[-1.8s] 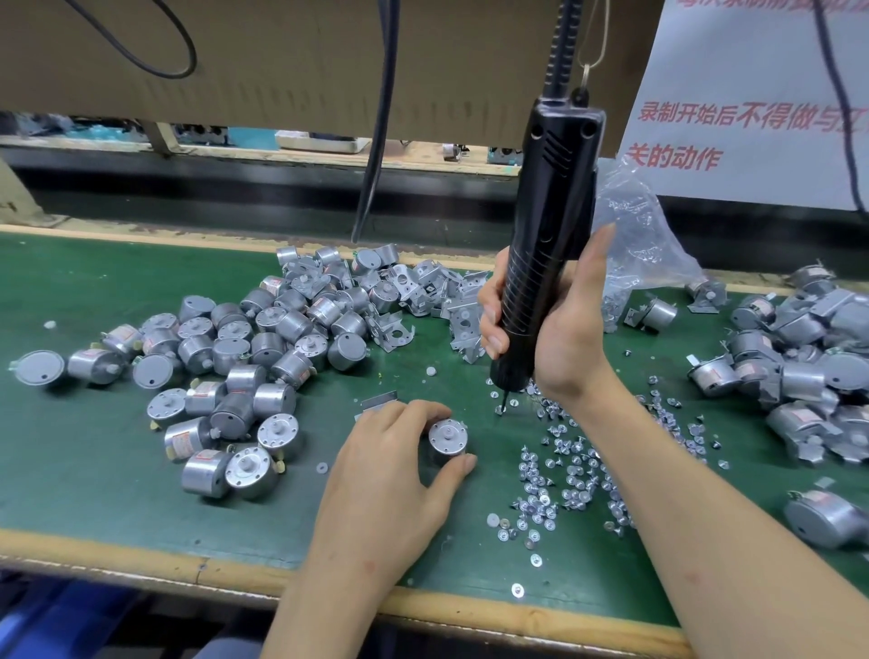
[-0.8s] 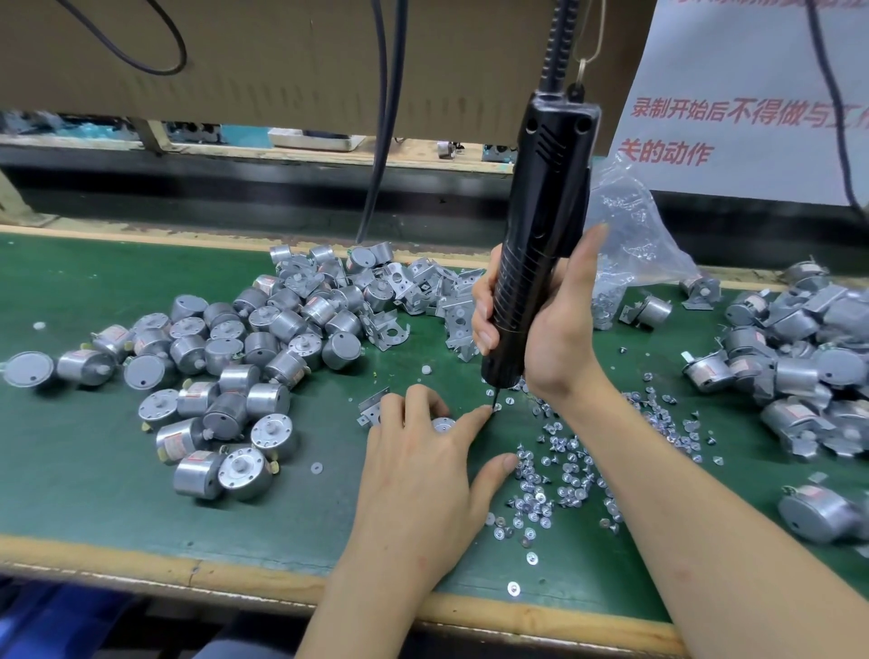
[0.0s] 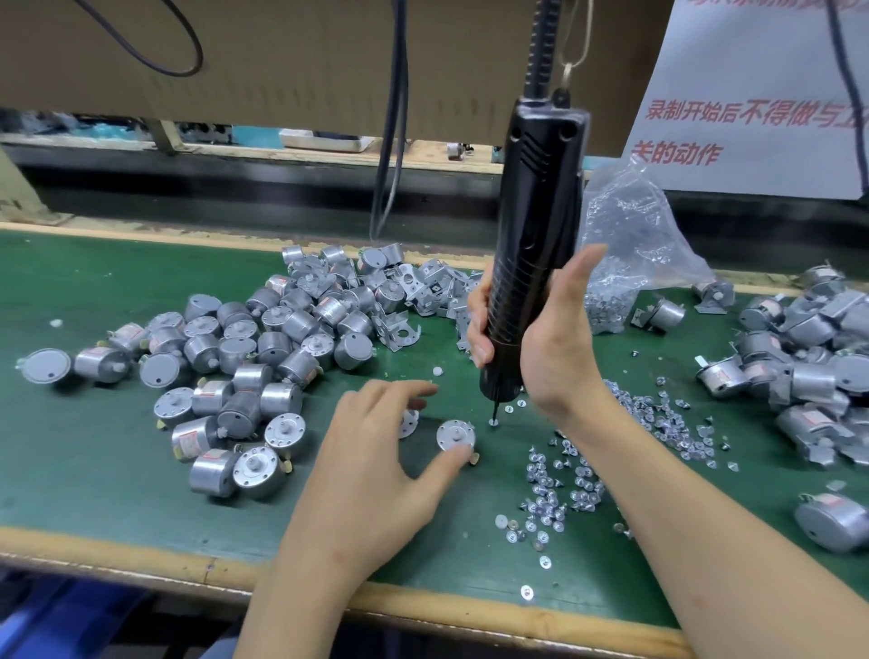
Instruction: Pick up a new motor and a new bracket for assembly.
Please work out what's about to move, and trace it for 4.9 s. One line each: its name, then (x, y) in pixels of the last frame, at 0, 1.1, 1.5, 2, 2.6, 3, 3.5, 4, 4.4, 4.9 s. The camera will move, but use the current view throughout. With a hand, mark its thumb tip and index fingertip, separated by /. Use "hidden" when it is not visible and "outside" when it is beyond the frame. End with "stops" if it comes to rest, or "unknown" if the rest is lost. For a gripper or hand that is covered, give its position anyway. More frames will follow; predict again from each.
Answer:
black electric screwdriver: (530, 247) (560, 191) (524, 214) (514, 221) (483, 252) (479, 251) (575, 199) (534, 250) (536, 248) (539, 243)
round silver motor: (456, 439) (456, 439) (457, 440) (457, 443) (456, 444) (458, 443) (447, 434) (432, 428) stops
stamped metal bracket: (406, 421) (456, 430) (456, 432) (456, 436) (455, 439) (456, 438) (443, 421) (430, 418) stops
left hand: (469, 447)/(443, 390) (460, 457)/(472, 408) (463, 458)/(466, 403) (461, 455)/(468, 412) (463, 459)/(461, 432) (463, 459)/(456, 432) (464, 452)/(453, 391) (452, 446)/(434, 398) stops
right hand: (589, 234)/(475, 293) (616, 233)/(477, 259) (579, 236)/(447, 300) (561, 240)/(436, 293) (521, 259)/(421, 325) (517, 253)/(427, 326) (648, 191)/(486, 257) (590, 232)/(486, 303) stops

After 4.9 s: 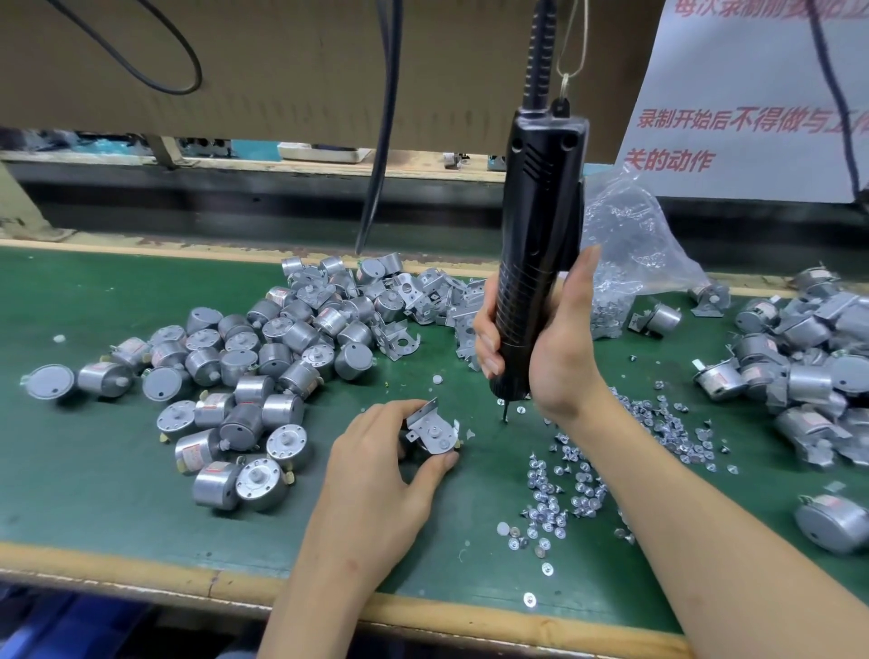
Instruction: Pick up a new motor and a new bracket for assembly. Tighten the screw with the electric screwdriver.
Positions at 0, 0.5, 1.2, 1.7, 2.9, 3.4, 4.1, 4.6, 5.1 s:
black electric screwdriver: (534, 254) (537, 253) (540, 250) (531, 256) (536, 223) (523, 234) (496, 247) (506, 249) (573, 126)
round silver motor: (433, 438) (434, 438) (433, 437) (434, 438) (472, 472) (473, 471) (472, 472) (473, 471) (560, 471)
stamped metal bracket: (432, 428) (432, 428) (432, 428) (432, 428) (468, 461) (469, 460) (469, 462) (469, 461) (558, 460)
left hand: (455, 454)/(438, 410) (454, 454)/(438, 410) (454, 454)/(439, 413) (455, 453)/(437, 410) (487, 497)/(475, 442) (490, 491)/(474, 441) (489, 490)/(471, 440) (490, 490)/(473, 443) (563, 503)/(570, 442)
right hand: (587, 246)/(485, 313) (589, 242)/(485, 308) (589, 242)/(488, 310) (591, 246)/(479, 316) (590, 252)/(461, 313) (582, 254)/(451, 317) (548, 254)/(441, 330) (531, 258)/(447, 340) (521, 455)/(516, 433)

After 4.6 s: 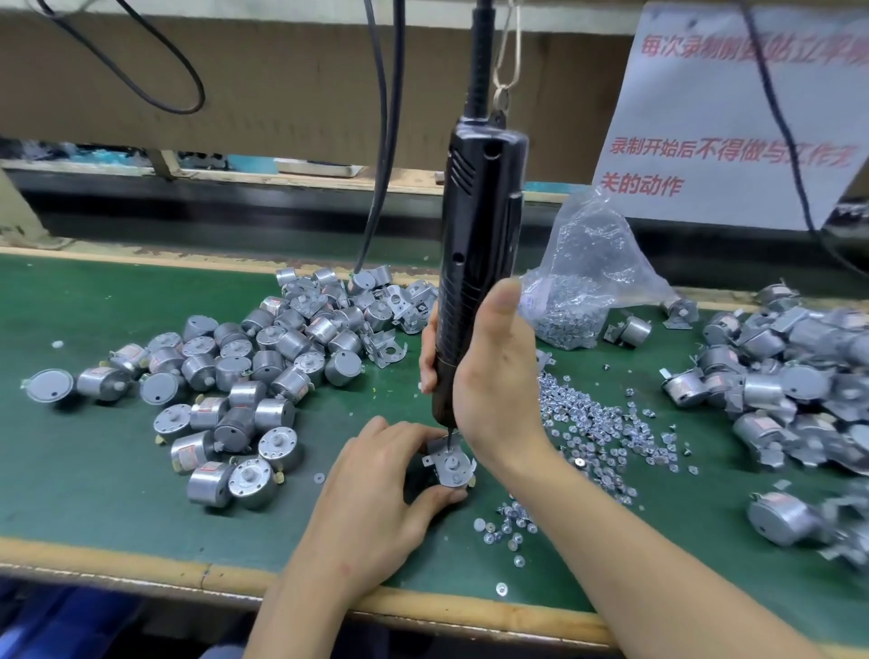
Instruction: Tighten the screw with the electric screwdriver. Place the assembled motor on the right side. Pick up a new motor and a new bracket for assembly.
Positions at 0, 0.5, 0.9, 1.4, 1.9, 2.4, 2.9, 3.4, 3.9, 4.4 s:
black electric screwdriver: (472, 269) (525, 170) (525, 170) (525, 170) (522, 230) (529, 259) (525, 265) (529, 259) (524, 261) (516, 262)
round silver motor: (454, 470) (531, 469) (792, 328) hidden hidden hidden hidden hidden hidden hidden
stamped metal bracket: (449, 461) (530, 459) (793, 321) hidden hidden hidden hidden hidden hidden hidden
round silver motor: (280, 448) (280, 448) (291, 445) (304, 441) (422, 425) (425, 424) (415, 426) stops
left hand: (468, 487)/(454, 444) (532, 497)/(540, 442) (398, 430)/(346, 393) (332, 447)/(288, 443) (437, 432)/(426, 405) (447, 439)/(433, 418) (430, 437)/(422, 416) (443, 428)/(408, 429) (445, 430)/(406, 429) (434, 398)/(401, 386)
right hand: (498, 276)/(428, 347) (496, 454)/(493, 434) (852, 343)/(717, 299) (422, 158)/(496, 116) (570, 143)/(492, 212) (572, 183)/(495, 243) (571, 187)/(492, 246) (576, 182)/(499, 238) (574, 190)/(494, 241) (568, 191)/(490, 247)

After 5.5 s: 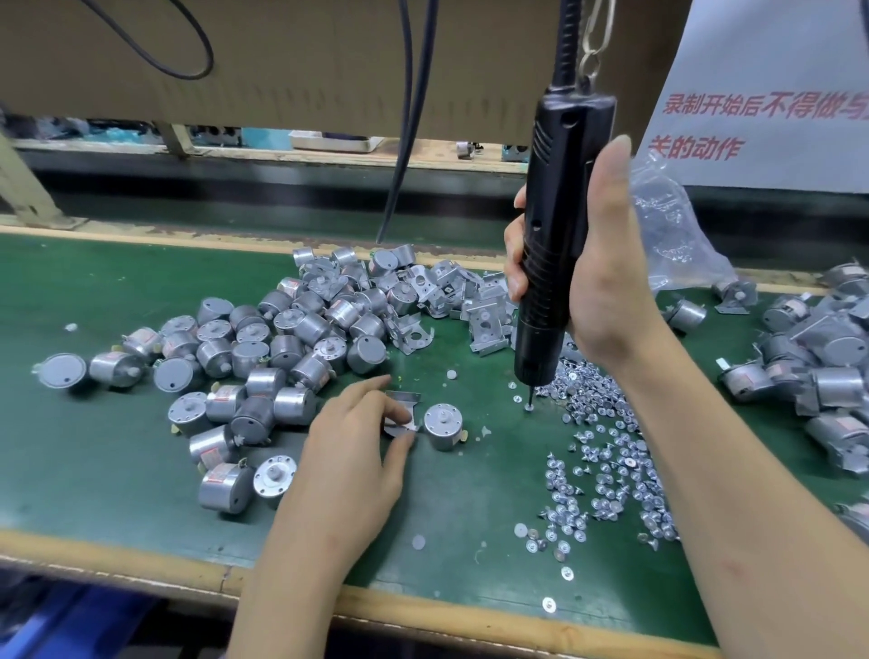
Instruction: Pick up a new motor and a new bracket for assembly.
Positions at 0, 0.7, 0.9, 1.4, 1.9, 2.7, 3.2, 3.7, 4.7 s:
black electric screwdriver: (559, 234) (512, 170) (513, 167) (513, 171) (477, 186) (458, 200) (447, 199) (435, 201) (542, 226)
stamped metal bracket: (401, 413) (400, 418) (403, 405) (441, 411) (442, 414) (440, 413) (443, 415) (443, 417) (426, 409)
left hand: (408, 432)/(408, 424) (413, 440)/(406, 401) (422, 427)/(401, 381) (457, 439)/(443, 385) (455, 438)/(444, 391) (449, 441)/(447, 392) (451, 443)/(445, 393) (452, 443)/(438, 402) (444, 433)/(431, 384)
right hand: (603, 143)/(513, 219) (515, 183)/(467, 211) (532, 187)/(459, 228) (538, 191)/(457, 236) (487, 203)/(419, 245) (466, 209)/(412, 260) (459, 209)/(406, 271) (454, 202)/(405, 275) (584, 206)/(495, 275)

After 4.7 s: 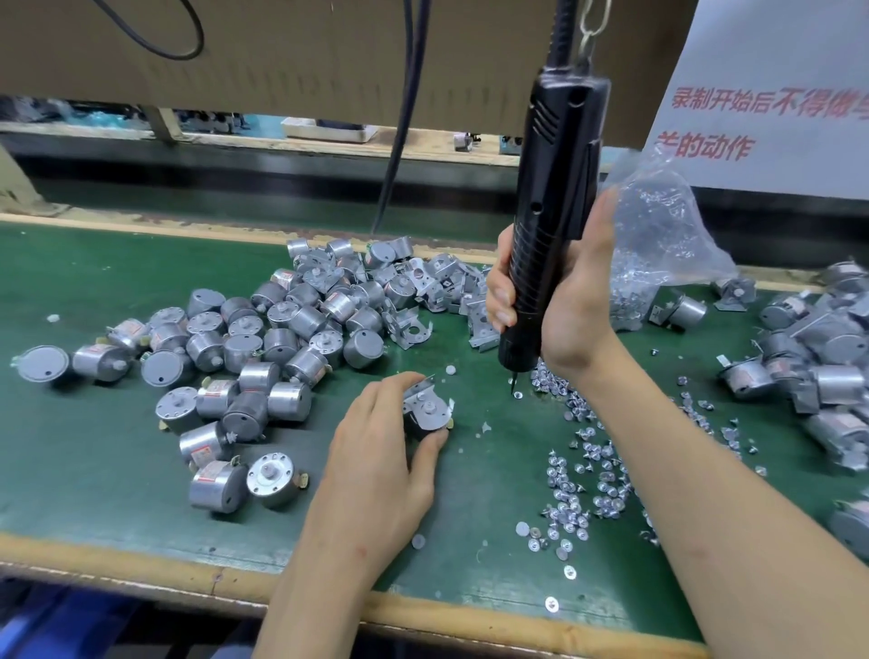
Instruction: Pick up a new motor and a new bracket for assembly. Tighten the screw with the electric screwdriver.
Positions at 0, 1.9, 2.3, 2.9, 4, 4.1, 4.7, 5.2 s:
black electric screwdriver: (550, 217) (553, 181) (528, 186) (483, 197) (483, 220) (483, 206) (647, 75) (647, 75)
round silver motor: (429, 414) (430, 414) (431, 413) (432, 413) (427, 416) (422, 414) (757, 335) hidden
stamped metal bracket: (426, 405) (428, 406) (430, 406) (431, 406) (426, 410) (420, 408) (752, 328) hidden
round silver motor: (273, 480) (273, 480) (273, 480) (273, 480) (273, 480) (273, 480) (317, 467) (350, 458)
left hand: (444, 430)/(432, 380) (441, 431)/(433, 383) (437, 430)/(434, 383) (438, 425)/(434, 375) (435, 430)/(423, 391) (432, 436)/(420, 407) (421, 435)/(345, 380) (369, 459)/(349, 425)
right hand: (593, 197)/(500, 268) (612, 177)/(482, 250) unknown

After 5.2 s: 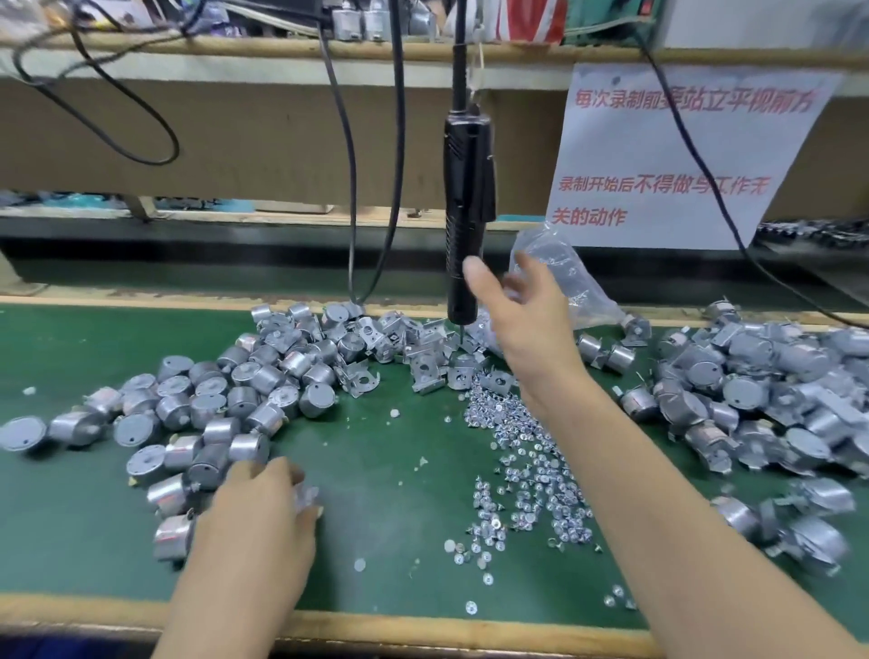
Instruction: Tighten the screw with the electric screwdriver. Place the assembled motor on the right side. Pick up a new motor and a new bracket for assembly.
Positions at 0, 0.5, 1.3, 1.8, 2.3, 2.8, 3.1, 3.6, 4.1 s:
black electric screwdriver: (467, 217) (459, 267) (449, 298) (459, 293) (458, 292) (455, 295) (457, 293) (463, 284) (450, 291)
round silver motor: (301, 497) (384, 456) (380, 456) (381, 457) stops
stamped metal bracket: hidden hidden hidden hidden hidden hidden hidden (419, 356) (346, 374)
left hand: (318, 497)/(302, 469) (401, 454)/(389, 419) (399, 460)/(398, 421) (399, 459)/(398, 419) (396, 461)/(395, 420) (397, 463)/(393, 422) (401, 395)/(389, 369) (407, 368)/(415, 341) (341, 372)/(345, 376)
right hand: (469, 259)/(508, 253) (489, 215)/(434, 264) (490, 254)/(426, 298) (504, 254)/(436, 293) (504, 252)/(435, 288) (500, 255)/(434, 292) (504, 256)/(436, 286) (516, 250)/(440, 282) (500, 255)/(427, 287)

